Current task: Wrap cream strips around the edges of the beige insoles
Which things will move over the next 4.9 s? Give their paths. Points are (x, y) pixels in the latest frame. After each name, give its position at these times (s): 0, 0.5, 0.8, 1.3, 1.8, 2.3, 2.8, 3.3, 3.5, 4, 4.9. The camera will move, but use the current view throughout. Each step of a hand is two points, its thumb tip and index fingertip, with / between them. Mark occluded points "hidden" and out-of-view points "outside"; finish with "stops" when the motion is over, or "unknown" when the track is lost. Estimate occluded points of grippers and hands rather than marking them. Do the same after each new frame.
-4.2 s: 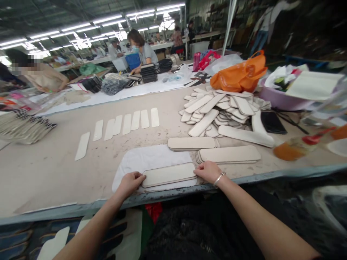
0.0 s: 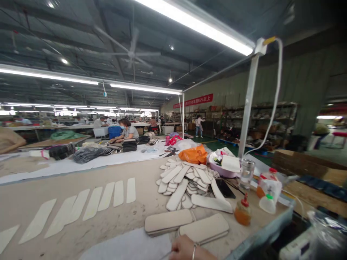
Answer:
cream strip: (131, 190) (131, 190) (131, 190) (134, 187) (139, 185) (130, 208) outside outside outside outside outside
beige insole: (169, 220) (169, 220) (169, 220) (169, 220) (172, 217) (169, 223) outside (177, 254) (177, 254) (177, 254) (170, 248)
right hand: (170, 254)/(173, 255) (184, 216)/(182, 211) (173, 237)/(168, 236) (173, 238)/(170, 238) (177, 228)/(177, 208) (171, 234)/(170, 236) (169, 252)/(166, 258) outside outside (182, 259)/(184, 258) (180, 259)/(182, 257)

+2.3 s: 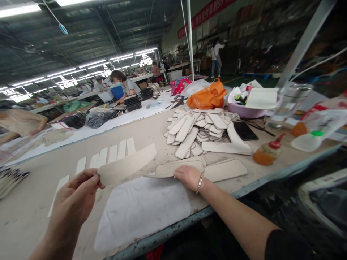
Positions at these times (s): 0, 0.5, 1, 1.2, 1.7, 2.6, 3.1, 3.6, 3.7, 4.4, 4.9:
cream strip: (128, 165) (139, 218) (145, 212) (156, 206) (163, 201) stops
beige insole: (169, 174) (158, 218) (154, 242) (154, 242) (154, 242) (147, 226) (132, 229) (139, 224) (140, 224) (128, 228) (129, 221)
left hand: (101, 177)/(100, 176) (108, 238)/(110, 231) (110, 231)/(113, 227) (124, 221)/(123, 226) (136, 211)/(136, 216) (138, 210)/(135, 216) (137, 210)/(135, 216) (138, 211)/(135, 216) (138, 212)/(135, 216) (132, 226)/(134, 217) (134, 228)/(139, 222)
right hand: (176, 179)/(176, 179) (174, 192)/(173, 195) (179, 201)/(182, 205) (186, 197)/(186, 196) (189, 193)/(191, 191) (187, 194)/(189, 192) stops

